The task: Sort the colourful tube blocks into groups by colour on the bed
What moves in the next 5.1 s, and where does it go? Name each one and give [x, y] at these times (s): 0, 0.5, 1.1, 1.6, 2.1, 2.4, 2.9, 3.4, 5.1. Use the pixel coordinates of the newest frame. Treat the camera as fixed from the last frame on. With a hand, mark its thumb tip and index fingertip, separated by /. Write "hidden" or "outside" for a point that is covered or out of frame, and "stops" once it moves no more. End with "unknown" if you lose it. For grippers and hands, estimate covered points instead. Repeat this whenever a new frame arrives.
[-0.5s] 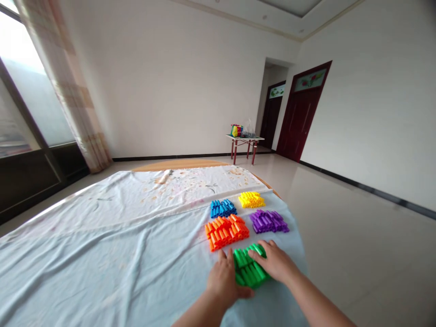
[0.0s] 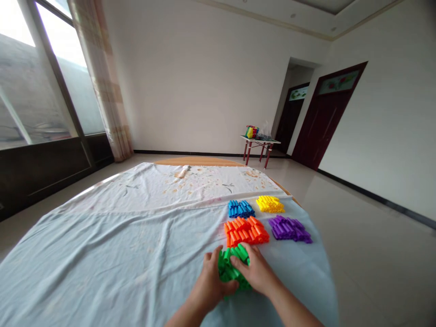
bunch of green tube blocks: [233, 265] [130, 254] [131, 249] stops
bunch of orange tube blocks: [246, 232] [246, 232] [246, 232] [234, 233] [157, 233] [124, 243] stops
bunch of blue tube blocks: [240, 209] [240, 209] [240, 209] [240, 209] [240, 209] [240, 209] [238, 209] [229, 229] [144, 239]
right hand: [233, 258]/[239, 245] [136, 238]/[149, 224] [243, 215]/[245, 206] [237, 223]/[242, 220] unknown

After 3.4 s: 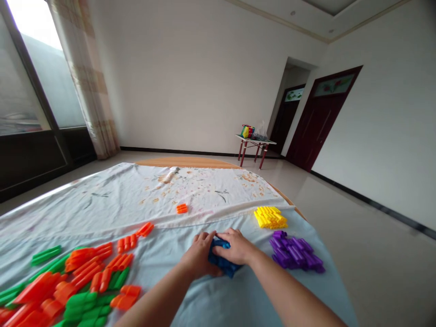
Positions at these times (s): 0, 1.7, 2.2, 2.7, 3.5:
bunch of blue tube blocks: [222, 256] [89, 293] stops
bunch of purple tube blocks: [296, 253] [296, 253] [296, 253] [296, 253] [258, 262]
blue tube block: hidden [215, 324] [142, 310] hidden hidden
right hand: [215, 251]/[216, 234] outside/[201, 318] outside/[131, 298] [285, 229]/[288, 223] [260, 256]/[264, 241]

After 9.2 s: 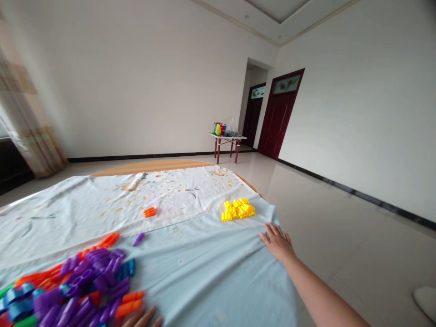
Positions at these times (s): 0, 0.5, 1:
right hand: [261, 235]/[265, 226] [245, 200]/[250, 199] [236, 199]/[239, 202]

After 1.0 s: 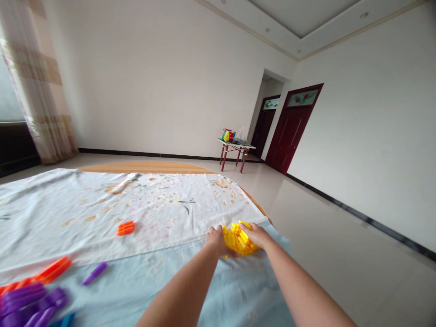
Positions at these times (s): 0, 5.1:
bunch of yellow tube blocks: [238, 240] outside
right hand: [241, 224]/[243, 228] [227, 276]/[224, 254]

